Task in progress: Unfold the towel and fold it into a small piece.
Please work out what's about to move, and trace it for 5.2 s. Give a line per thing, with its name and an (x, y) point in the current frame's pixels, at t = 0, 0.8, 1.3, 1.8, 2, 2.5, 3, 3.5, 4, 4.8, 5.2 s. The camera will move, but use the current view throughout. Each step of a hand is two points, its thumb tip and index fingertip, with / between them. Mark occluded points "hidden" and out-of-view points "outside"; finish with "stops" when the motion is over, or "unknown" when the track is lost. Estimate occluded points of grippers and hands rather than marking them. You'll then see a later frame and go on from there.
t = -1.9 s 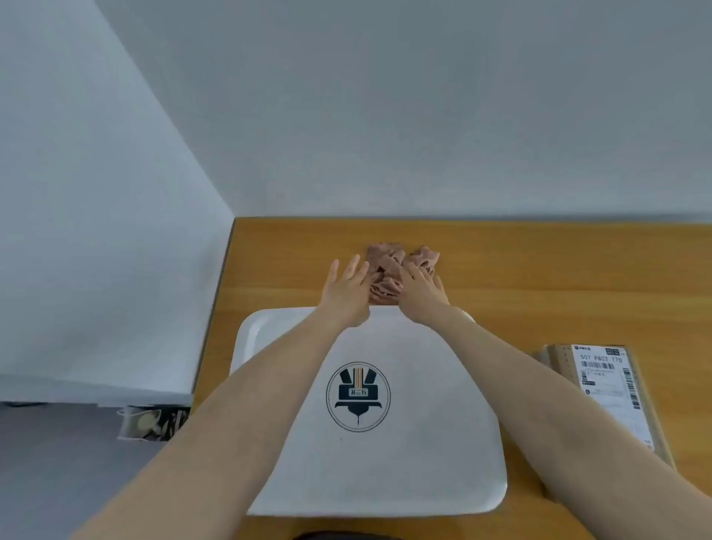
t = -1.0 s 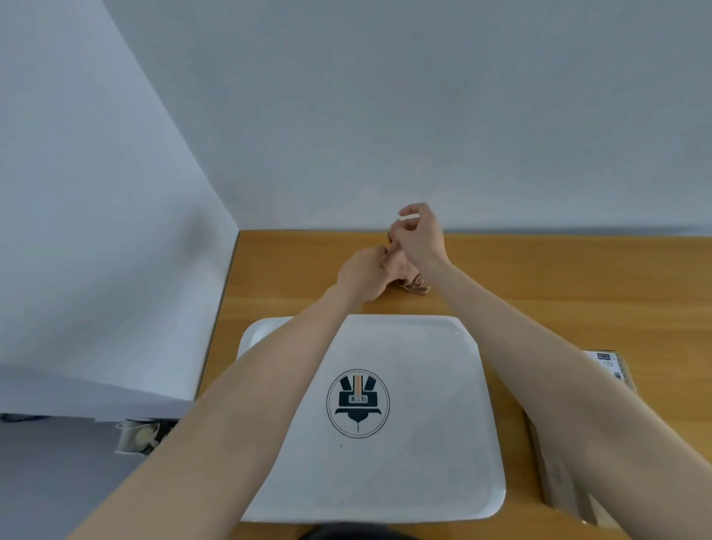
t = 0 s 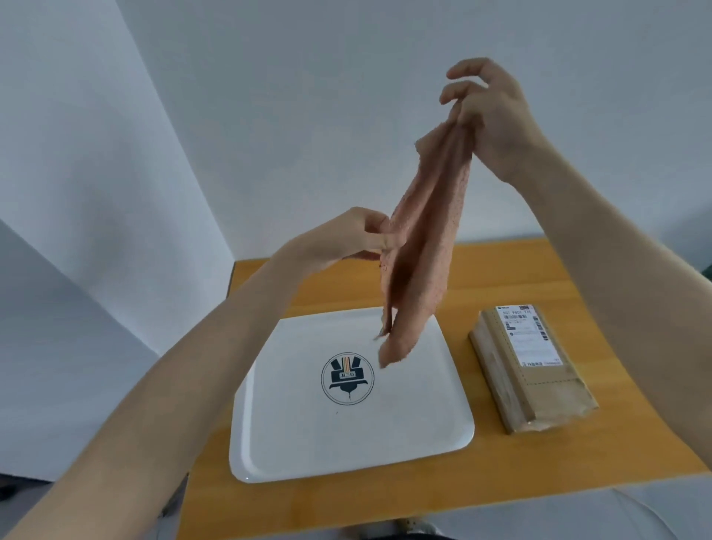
pinkish-brown towel: (424, 239) (397, 249) (369, 264) (389, 221) (388, 239) (391, 225) (391, 229) (396, 236) (410, 249) (411, 217) (394, 247)
left hand: (407, 242)/(392, 245) (392, 180)/(386, 184) (312, 185)/(311, 198) (308, 149)/(303, 151) (310, 148)/(302, 141) (311, 186)/(317, 166) (312, 185)/(323, 185) (345, 200)/(342, 205) (394, 167)/(409, 196) (387, 205)/(384, 203) (391, 192)/(397, 207)
right hand: (471, 123)/(450, 85) (424, 260)/(381, 292) (433, 227)/(429, 216) (452, 161)/(440, 177) (440, 194)/(431, 193) (465, 193)/(461, 171) (469, 197)/(475, 198) (450, 194)/(453, 202) (404, 210)/(412, 204) (451, 164)/(446, 159) (431, 210)/(419, 223)

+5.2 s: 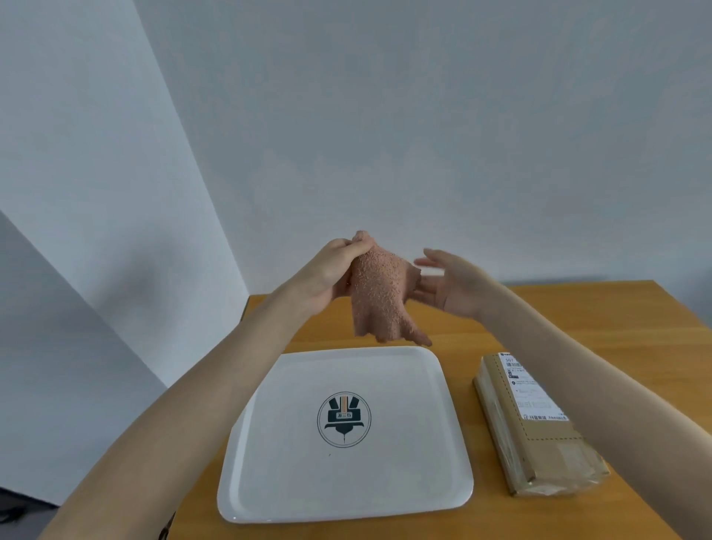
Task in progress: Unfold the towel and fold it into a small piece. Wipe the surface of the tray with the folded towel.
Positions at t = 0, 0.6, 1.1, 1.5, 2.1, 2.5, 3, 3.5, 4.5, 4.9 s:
pinkish-brown towel: (383, 289) (383, 290) (378, 285) (384, 279) (378, 348) (357, 388) (374, 406) (388, 371) (359, 361) (391, 361)
left hand: (375, 239)/(382, 253) (360, 288)/(365, 268) (351, 283)/(355, 257) (346, 260)/(350, 256) (358, 339)/(355, 331) (346, 369)/(347, 377) (351, 370)/(372, 386) (337, 375)/(339, 357) (313, 372)/(328, 341) (316, 373)/(330, 341)
right hand: (418, 255)/(409, 267) (407, 291)/(394, 279) (408, 280)/(408, 258) (410, 266)/(411, 260) (395, 339)/(399, 330) (364, 368)/(363, 369) (372, 399)/(369, 375) (404, 383)/(388, 379) (379, 373)/(354, 361) (415, 376)/(391, 360)

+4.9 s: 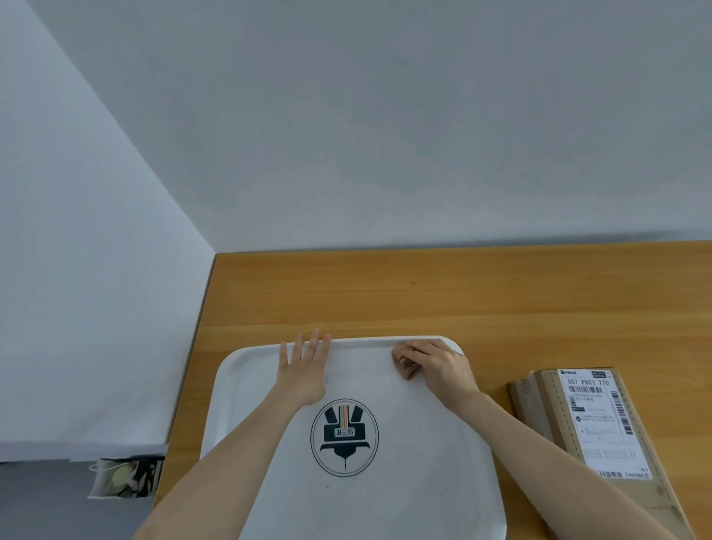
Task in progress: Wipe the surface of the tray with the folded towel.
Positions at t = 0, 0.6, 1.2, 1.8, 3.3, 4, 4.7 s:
pinkish-brown towel: (406, 361) (413, 382) (414, 408) (411, 382) (399, 363) (364, 400) (429, 487)
left hand: (307, 375)/(325, 329) (312, 370)/(345, 332) stops
right hand: (436, 381)/(406, 360) (444, 385)/(412, 366) (453, 427)/(425, 414) (449, 395)/(417, 382) (429, 380)/(407, 358) (396, 411)/(372, 392) (458, 512)/(435, 494)

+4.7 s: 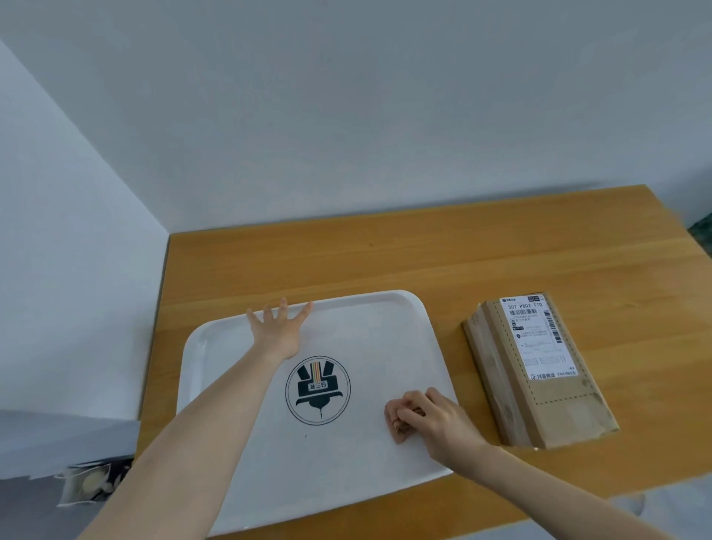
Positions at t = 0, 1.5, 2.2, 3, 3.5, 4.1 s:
pinkish-brown towel: (398, 420) (328, 470) (404, 463) (407, 467) (350, 404) (340, 319)
left hand: (278, 334)/(309, 298) (202, 446)/(205, 399) (202, 446)/(206, 399) (212, 448)/(214, 399) (212, 404)/(203, 359) (202, 416)/(184, 368)
right hand: (425, 437)/(404, 423) (353, 496)/(328, 467) (430, 463)/(403, 452) (424, 469)/(399, 453) (374, 402)/(347, 395) (369, 335)/(345, 322)

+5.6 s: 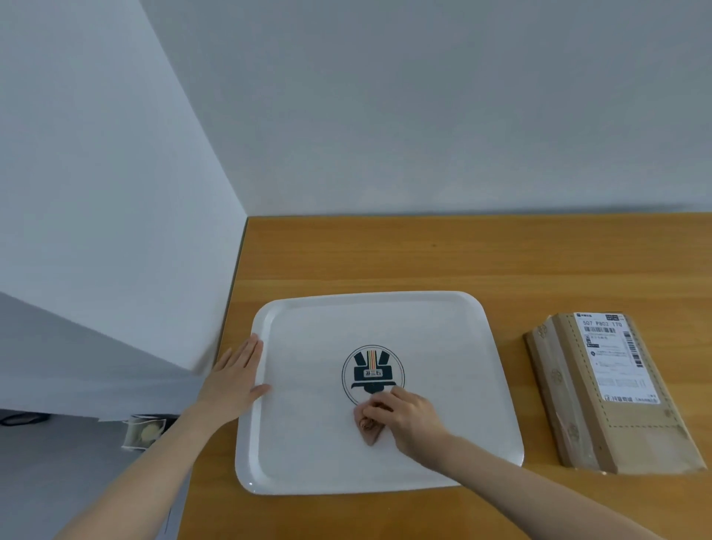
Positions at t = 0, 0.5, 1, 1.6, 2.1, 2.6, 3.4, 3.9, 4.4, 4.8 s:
pinkish-brown towel: (368, 422) (368, 380) (351, 450) (427, 443) (390, 468) (462, 395) (457, 463) (494, 505) (464, 460) (407, 439)
left hand: (270, 377)/(257, 332) (259, 436)/(247, 368) (260, 445)/(251, 370) (260, 445)/(250, 370) (260, 445)/(250, 371) (262, 444)/(250, 368) (264, 425)/(256, 380) (263, 427)/(255, 382) (261, 426)/(254, 380) (262, 428)/(254, 368)
right hand: (401, 434)/(367, 423) (390, 385)/(366, 363) (369, 439)/(342, 435) (421, 439)/(412, 442) (404, 455)/(382, 456) (481, 385)/(465, 387) (470, 445)/(441, 443) (509, 507)/(485, 500) (486, 446)/(455, 446) (426, 435)/(402, 431)

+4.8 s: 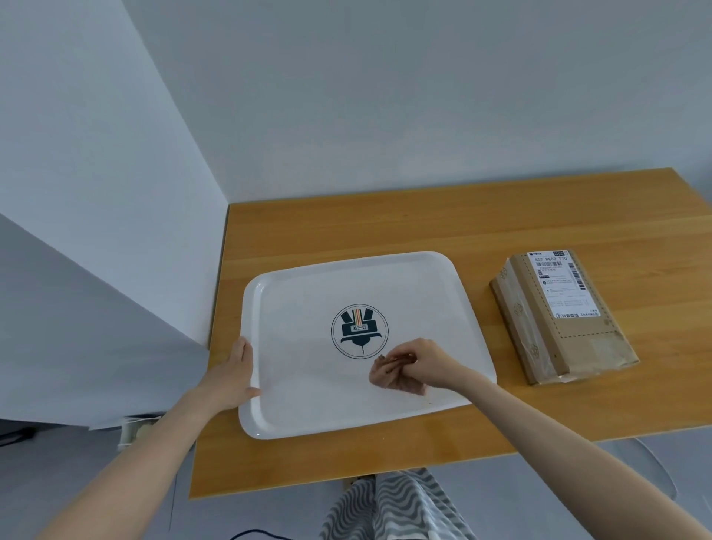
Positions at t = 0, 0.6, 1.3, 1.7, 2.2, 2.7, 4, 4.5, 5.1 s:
pinkish-brown towel: (394, 373) (398, 398) (435, 391) (320, 410) (268, 405) (267, 329) (410, 267) (402, 290) (412, 221)
left hand: (262, 384)/(249, 332) (261, 385)/(248, 331) (262, 385)/(252, 343) (250, 367)/(249, 355) (235, 368)/(248, 349) (247, 352)/(254, 344) (259, 316)/(262, 289) (260, 317)/(265, 289) (259, 318)/(264, 295)
right hand: (410, 367)/(389, 367) (400, 389)/(395, 399) (450, 374)/(431, 386) (336, 393)/(319, 403) (287, 387)/(278, 389) (289, 318)/(281, 319) (429, 277)/(412, 270) (431, 298)/(411, 290) (427, 230)/(413, 223)

